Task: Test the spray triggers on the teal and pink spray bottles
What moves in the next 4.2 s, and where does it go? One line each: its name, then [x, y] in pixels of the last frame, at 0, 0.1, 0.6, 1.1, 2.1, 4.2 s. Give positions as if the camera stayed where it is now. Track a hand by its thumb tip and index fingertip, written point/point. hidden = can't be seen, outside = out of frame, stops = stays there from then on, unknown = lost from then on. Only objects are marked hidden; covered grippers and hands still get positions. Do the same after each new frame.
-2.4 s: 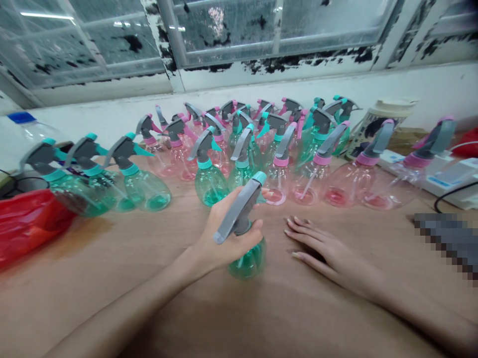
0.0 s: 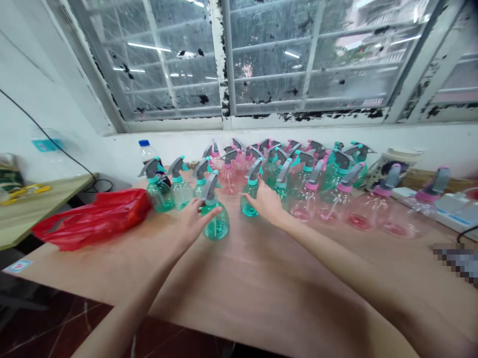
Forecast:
teal spray bottle: [214, 211] [217, 210] [224, 202] [229, 193] [229, 187] [229, 187]
teal spray bottle: [252, 192] [252, 192] [255, 215] [262, 224] [281, 251] hidden
left hand: [221, 207]/[213, 208] [224, 206]/[214, 206] [231, 196]/[222, 196] [233, 187]/[227, 182] [305, 235]/[298, 212] unknown
right hand: [245, 193]/[259, 178] [245, 194]/[258, 181] [248, 222]/[259, 208] [254, 236]/[268, 221] [272, 293]/[267, 236] [327, 251]/[315, 235]

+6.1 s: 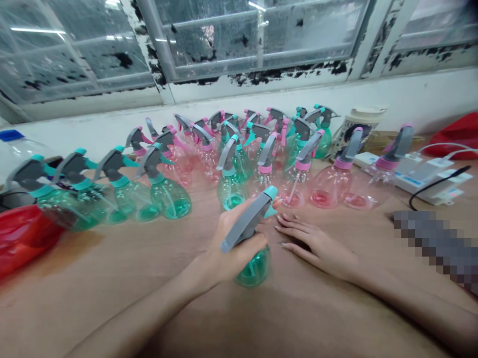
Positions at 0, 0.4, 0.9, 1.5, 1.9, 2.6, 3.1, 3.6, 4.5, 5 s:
left hand: [265, 233]/[269, 229] [267, 234]/[264, 232] [263, 233]/[263, 225] [263, 232]/[268, 221] [265, 230]/[268, 220] [266, 231]/[270, 217] [265, 232]/[268, 222] [264, 232]/[266, 225] unknown

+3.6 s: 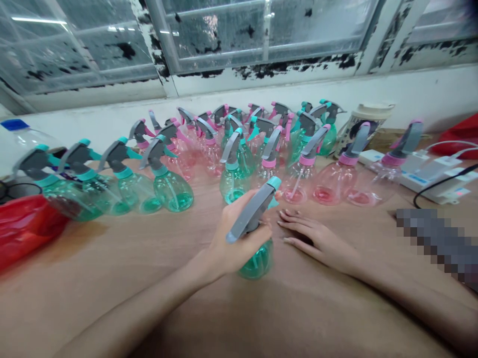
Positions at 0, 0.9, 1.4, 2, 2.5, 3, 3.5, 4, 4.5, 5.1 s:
teal spray bottle: [253, 236] [254, 236] [254, 236] [257, 235] [251, 233] [215, 223] [199, 197] [201, 185] [202, 180] [199, 181]
light teal spray bottle: [233, 173] [233, 173] [233, 173] [233, 173] [233, 173] [233, 173] [233, 173] [232, 177] [233, 179] [236, 199]
right hand: [289, 241]/[277, 223] [288, 242]/[276, 224] [288, 241]/[276, 224] [287, 240]/[274, 224] [286, 239]/[274, 222] [286, 241]/[274, 226] [242, 196]/[246, 178] [221, 181]/[237, 170] [224, 184]/[240, 173] [225, 209]/[243, 187]

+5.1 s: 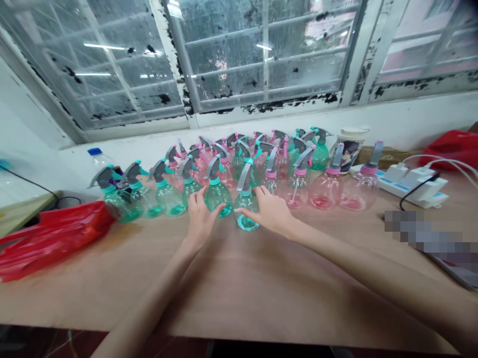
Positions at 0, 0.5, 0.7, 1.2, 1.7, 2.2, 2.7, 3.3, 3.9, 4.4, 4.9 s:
light teal spray bottle: [246, 201] [250, 213] [251, 217] [246, 231] [255, 215] [258, 210] stops
left hand: [223, 203]/[208, 185] [224, 202]/[213, 188] [247, 219]/[238, 196] [262, 211]/[257, 196] [266, 203]/[270, 189] [265, 204]/[275, 189] [265, 204]/[271, 199] [266, 206]/[272, 194] [265, 205]/[273, 193] [265, 206]/[270, 198] [263, 204]/[264, 202]
right hand: [238, 208]/[251, 193] [241, 228]/[254, 205] [242, 236]/[251, 205] [256, 260]/[252, 219] [282, 232]/[274, 225] stops

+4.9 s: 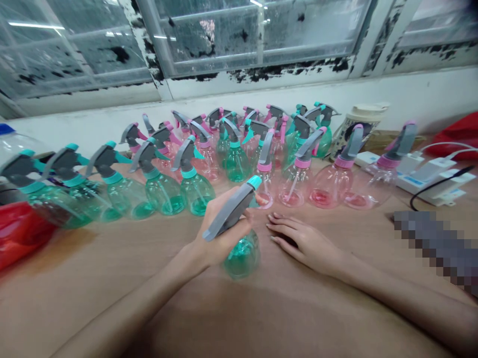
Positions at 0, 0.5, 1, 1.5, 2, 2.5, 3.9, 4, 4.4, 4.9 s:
left hand: [253, 218]/[254, 213] [254, 219]/[265, 202] [255, 217]/[267, 199] [252, 220]/[263, 210] unknown

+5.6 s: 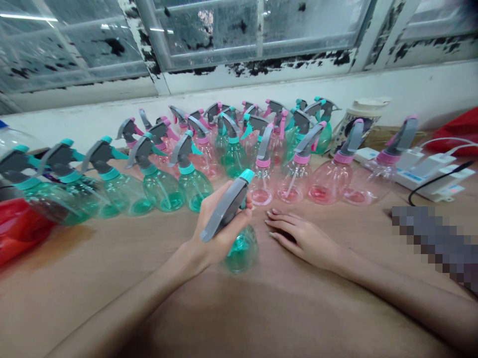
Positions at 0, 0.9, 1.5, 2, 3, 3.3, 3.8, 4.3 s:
light teal spray bottle: [237, 231] [239, 229] [240, 230] [231, 208] [228, 178] stops
pink spray bottle: [262, 174] [262, 174] [262, 174] [262, 174] [267, 196] [262, 222] [249, 262] [260, 236]
left hand: [251, 209]/[248, 210] [258, 209]/[250, 184] [256, 222]/[242, 188] [235, 204]/[226, 200] [230, 178]/[218, 162] [258, 233]/[239, 191] [261, 234]/[278, 205] [270, 216]/[280, 190]
right hand: [274, 235]/[263, 225] [274, 235]/[264, 224] [273, 235]/[262, 225] [268, 193]/[268, 177] [259, 206]/[273, 182] [250, 239]/[267, 210] [265, 289]/[257, 228] [278, 241]/[272, 221]

